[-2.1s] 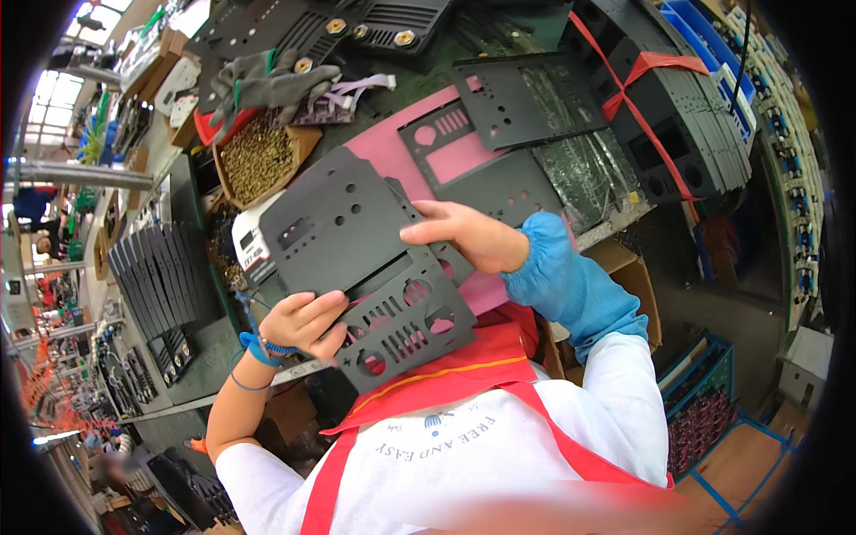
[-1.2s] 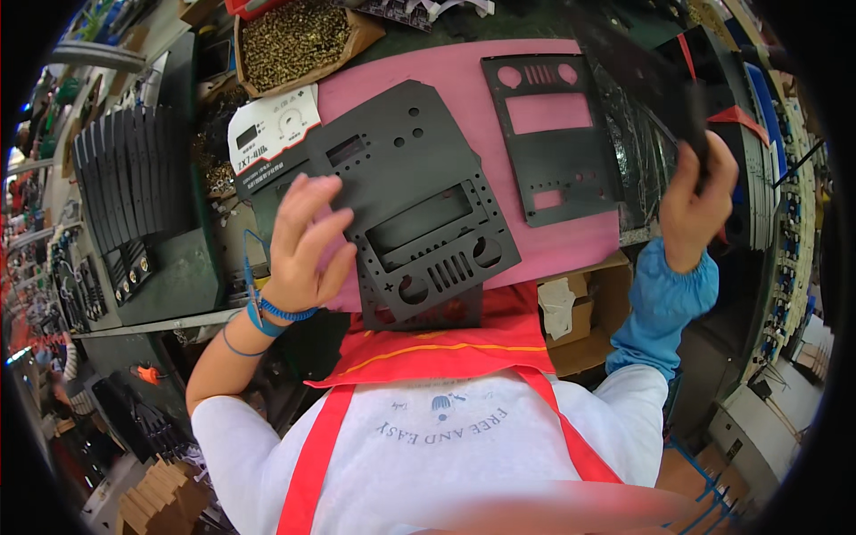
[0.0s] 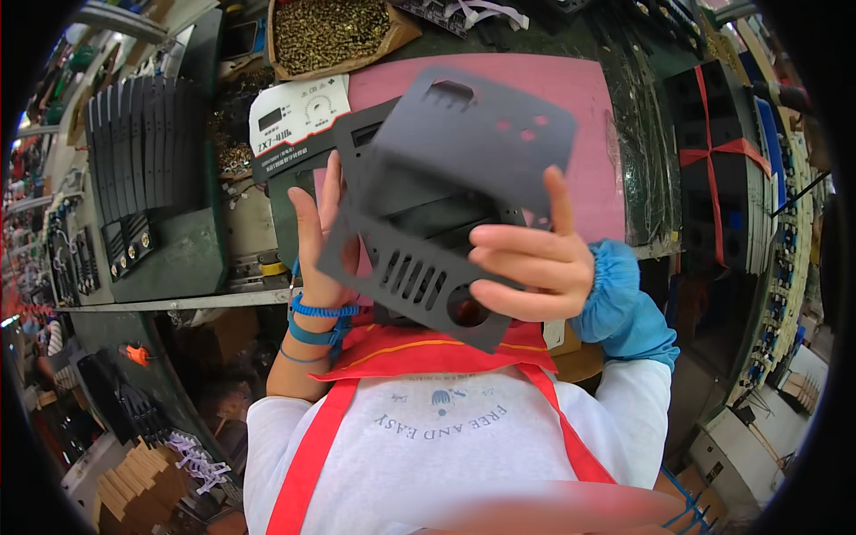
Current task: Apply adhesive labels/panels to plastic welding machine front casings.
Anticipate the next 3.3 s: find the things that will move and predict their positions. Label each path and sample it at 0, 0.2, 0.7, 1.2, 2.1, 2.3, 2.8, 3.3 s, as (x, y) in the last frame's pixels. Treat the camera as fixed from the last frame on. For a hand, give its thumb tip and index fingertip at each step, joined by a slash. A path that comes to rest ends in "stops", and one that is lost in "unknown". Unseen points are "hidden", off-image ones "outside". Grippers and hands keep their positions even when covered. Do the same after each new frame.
stack of black plastic casings: (415, 221) (424, 228) (435, 220) (444, 182) (486, 173) stops
black plastic casing: (448, 201) (443, 202) (435, 216) (444, 178) (507, 169) stops
red plastic strap: (712, 151) (712, 151) (712, 151) (712, 151) (704, 177) (710, 181) (712, 159) (722, 192)
left hand: (300, 188)/(344, 159) (392, 241)/(352, 161) (400, 274)/(373, 205) (407, 225)/(379, 178) (684, 260)/(703, 223) (715, 268)/(721, 223) (725, 272)/(724, 225) (746, 252)/(723, 242)
right hand: (508, 265)/(487, 286) (506, 258)/(473, 267) (483, 287)/(507, 203) (484, 222)/(510, 162) (741, 267)/(751, 260) (748, 269)/(751, 263) (779, 223)/(779, 217) (803, 244)/(790, 226)

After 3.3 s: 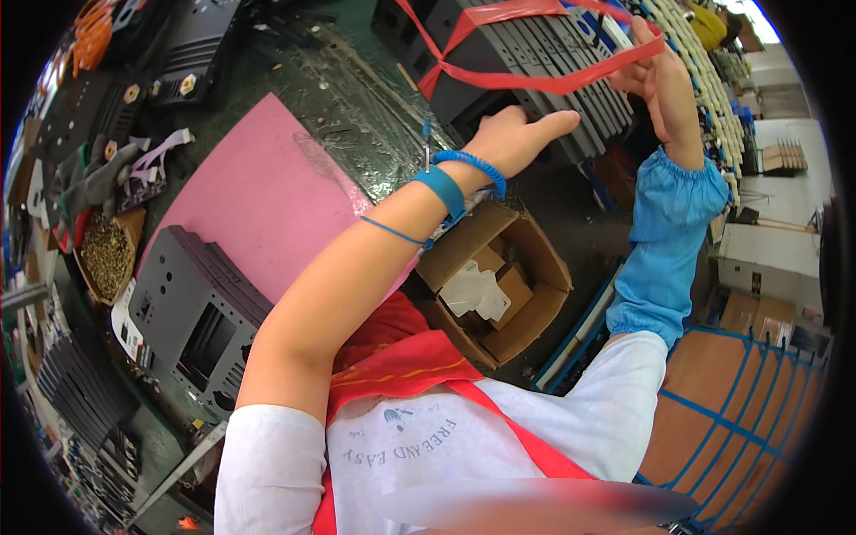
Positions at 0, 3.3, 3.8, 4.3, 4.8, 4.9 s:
stack of black plastic casings: (201, 318) (188, 340) (143, 351) (182, 353) (186, 360) (193, 359)
black plastic casing: (191, 321) (184, 335) (139, 328) hidden hidden hidden
red plastic strap: (502, 74) (337, 40) stops
bunch of black plastic casings: hidden (185, 176) (182, 291) (194, 354) (187, 360) (197, 362)
black plastic casing: hidden (157, 158) (177, 270) (191, 356) (180, 364) (193, 364)
left hand: (571, 117)/(547, 124) (278, 374)/(252, 373) (207, 433)/(197, 406) (195, 401)/(146, 352) (140, 392)/(156, 348) (148, 392)/(165, 345)
right hand: (653, 36)/(617, 31) (243, 88)/(198, 96) (223, 277)/(231, 342) (281, 320)/(189, 294) (181, 316)/(182, 256) (197, 335)/(191, 267)

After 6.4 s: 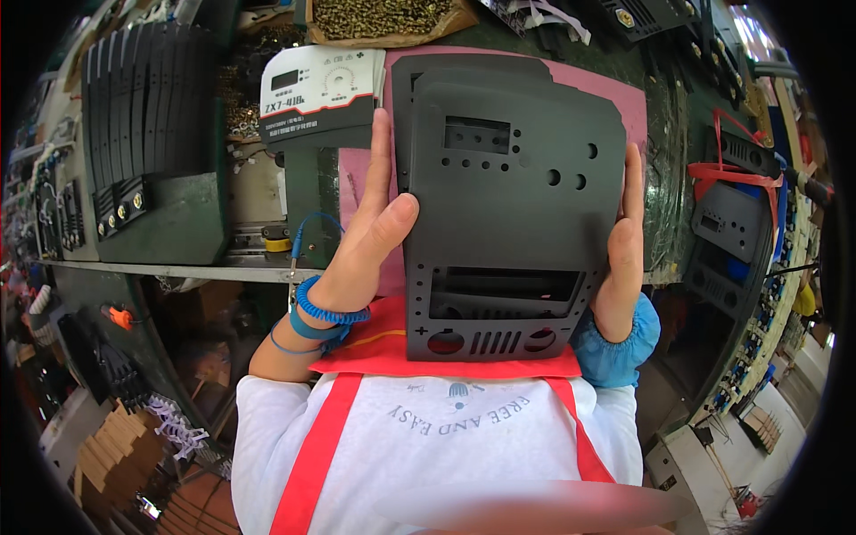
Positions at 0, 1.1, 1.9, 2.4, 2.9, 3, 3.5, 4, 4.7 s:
stack of black plastic casings: (506, 221) (482, 309) stops
black plastic casing: (511, 221) (486, 282) stops
ZX7-418k adhesive label: (321, 96) (531, 216) (660, 188) (658, 126) (375, 26) outside (682, 253) (542, 171) (526, 176)
white label backing paper: hidden (559, 248) (661, 195) (703, 199) (756, 283) (717, 339) (595, 340) (612, 329) (606, 327)
left hand: (415, 200)/(383, 114) (476, 373)/(542, 185) (614, 446)/(673, 173) (651, 488)/outside (54, 155)/(84, 41) unknown
right hand: (630, 223)/(632, 151) (694, 206)/(752, 131) (700, 155)/(723, 110) (695, 199)/(698, 155) (807, 289)/(806, 276) (788, 318)/(784, 297) (631, 275)/(650, 255) (635, 246)/(632, 237) (628, 240)/(628, 242)

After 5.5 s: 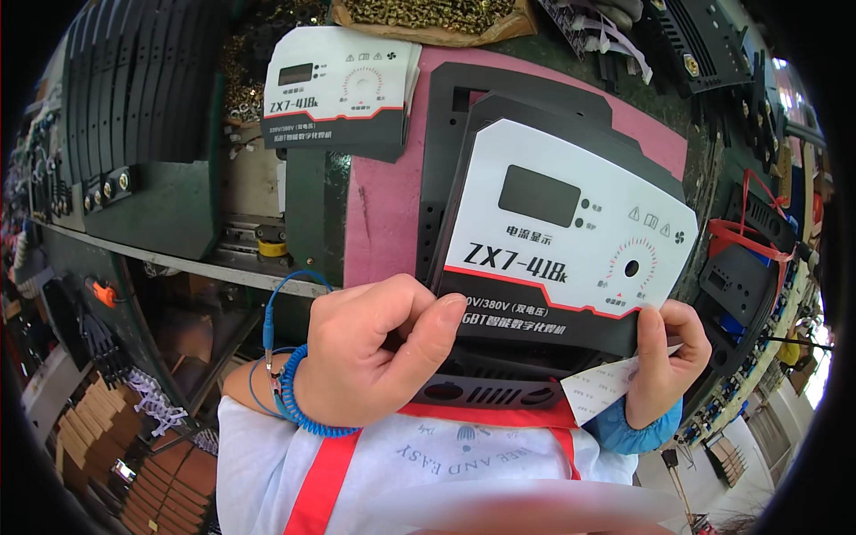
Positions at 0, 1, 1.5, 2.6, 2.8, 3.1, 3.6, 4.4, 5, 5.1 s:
stack of black plastic casings: (495, 368) (495, 368) (495, 368) (500, 285) (512, 280) (508, 277) (530, 279) (727, 271) stops
black plastic casing: (502, 358) (526, 347) (525, 340) (58, 340) (161, 297) (173, 232) stops
ZX7-418k adhesive label: (562, 241) (544, 248) (545, 239) (43, 326) hidden hidden hidden hidden hidden hidden
white label backing paper: (602, 388) (598, 383) (604, 374) (574, 383) (578, 384) (580, 382) (586, 394) (638, 414) (703, 437) (688, 450)
ZX7-418k adhesive label: (337, 91) (337, 91) (337, 91) (337, 91) (337, 91) (337, 91) (335, 88) (627, 404) (654, 442) (641, 463)
white label backing paper: hidden hidden hidden hidden hidden hidden hidden (629, 407) (655, 443) (646, 473)
left hand: (458, 306)/(432, 331) (405, 302)/(387, 337) (430, 297)/(364, 294) (124, 391)/(94, 361) (192, 300)/(168, 278) (217, 234)/(201, 208) (343, 144)/(351, 104) outside/(671, 291) outside/(728, 310) outside/(752, 247)
right hand: (642, 312)/(646, 312) (623, 318)/(638, 319) (622, 303)/(642, 313) (597, 311)/(608, 273) (609, 310)/(621, 269) (614, 310)/(621, 268) (628, 315)/(632, 286) (703, 346)/(762, 338) (721, 383)/(765, 394) (678, 437)/(721, 454)

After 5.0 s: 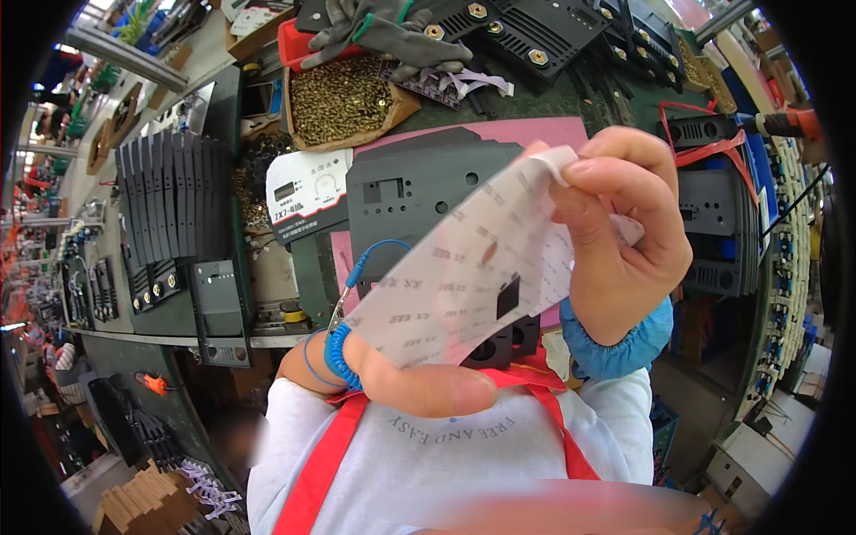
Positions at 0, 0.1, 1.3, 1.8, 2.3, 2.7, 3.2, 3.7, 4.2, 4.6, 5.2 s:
white label backing paper: (555, 267) (517, 271) (567, 189) (578, 321) (611, 246) (553, 409) (625, 310) (561, 342) (545, 334) (544, 347) (540, 350)
ZX7-418k adhesive label: (461, 267) (403, 251) (447, 300) (488, 232) (238, 293) (436, 295) (636, 180) (489, 222) (462, 208) stops
white label backing paper: (461, 267) (402, 252) (519, 343) (578, 321) (649, 313) (553, 409) (637, 324) (577, 339) (545, 334) (544, 347) (540, 350)
left hand: (503, 380)/(537, 184) (443, 341)/(457, 135) (415, 226)/(454, 265) (367, 177)/(424, 130) (190, 232)/(213, 217) (413, 279)/(390, 257) (327, 257)/(313, 222) (341, 274)/(394, 273) (398, 264)/(399, 293) (402, 276)/(394, 296) (402, 277)/(393, 296)
right hand: (544, 224)/(560, 190) (523, 277)/(540, 251) (779, 161)/(570, 41) (574, 298)/(545, 145) (706, 208)/(703, 210) (537, 354)/(537, 297) (701, 273)/(708, 257) (598, 246)/(592, 242) (562, 247)/(574, 247) (566, 258)/(581, 259) (565, 264)/(581, 267)

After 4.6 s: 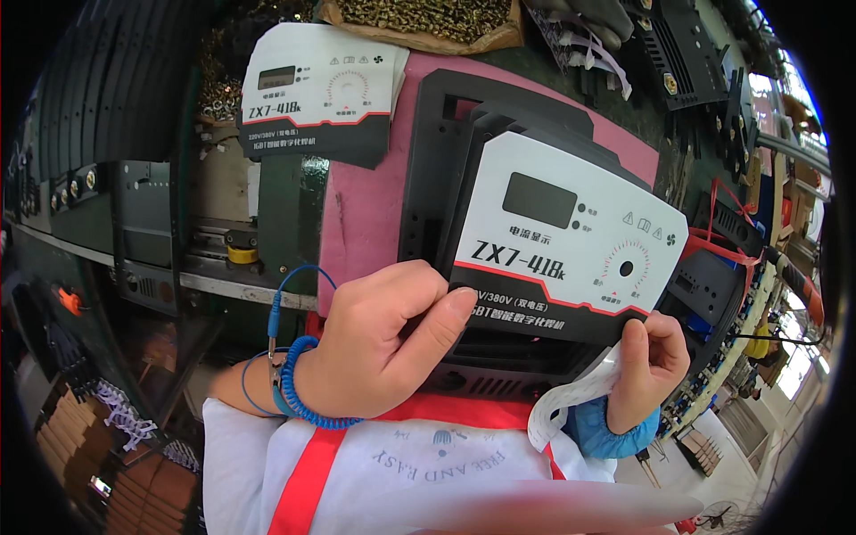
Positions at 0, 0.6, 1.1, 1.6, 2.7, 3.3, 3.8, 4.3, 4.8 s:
stack of black plastic casings: (495, 354) (495, 354) (495, 354) (495, 354) (495, 354) (495, 354) (495, 354) (570, 232) (549, 235)
white label backing paper: (568, 401) (565, 403) (566, 397) (572, 395) (574, 385) (571, 394) (573, 403) (633, 307) (478, 328)
ZX7-418k adhesive label: (564, 241) (562, 240) (552, 248) (540, 251) (541, 240) (556, 249) (575, 257) (514, 247) (323, 468)
white label backing paper: (568, 401) (565, 403) (566, 397) (572, 395) (574, 385) (571, 394) (573, 403) (633, 307) (478, 328)
left hand: (464, 301)/(439, 321) (462, 301)/(437, 321) (444, 300)/(418, 325) (424, 298)/(398, 330) (423, 288)/(422, 293) (441, 305)/(393, 290) (478, 296)/(468, 223) (469, 295)/(470, 222) (448, 236)/(449, 185)
right hand: (626, 324)/(635, 329) (621, 328)/(631, 336) (611, 331)/(626, 338) (605, 332)/(624, 338) (603, 325)/(623, 332) (610, 325)/(625, 335) (625, 333)/(642, 344) (482, 371)/(492, 372) (425, 487)/(419, 503)

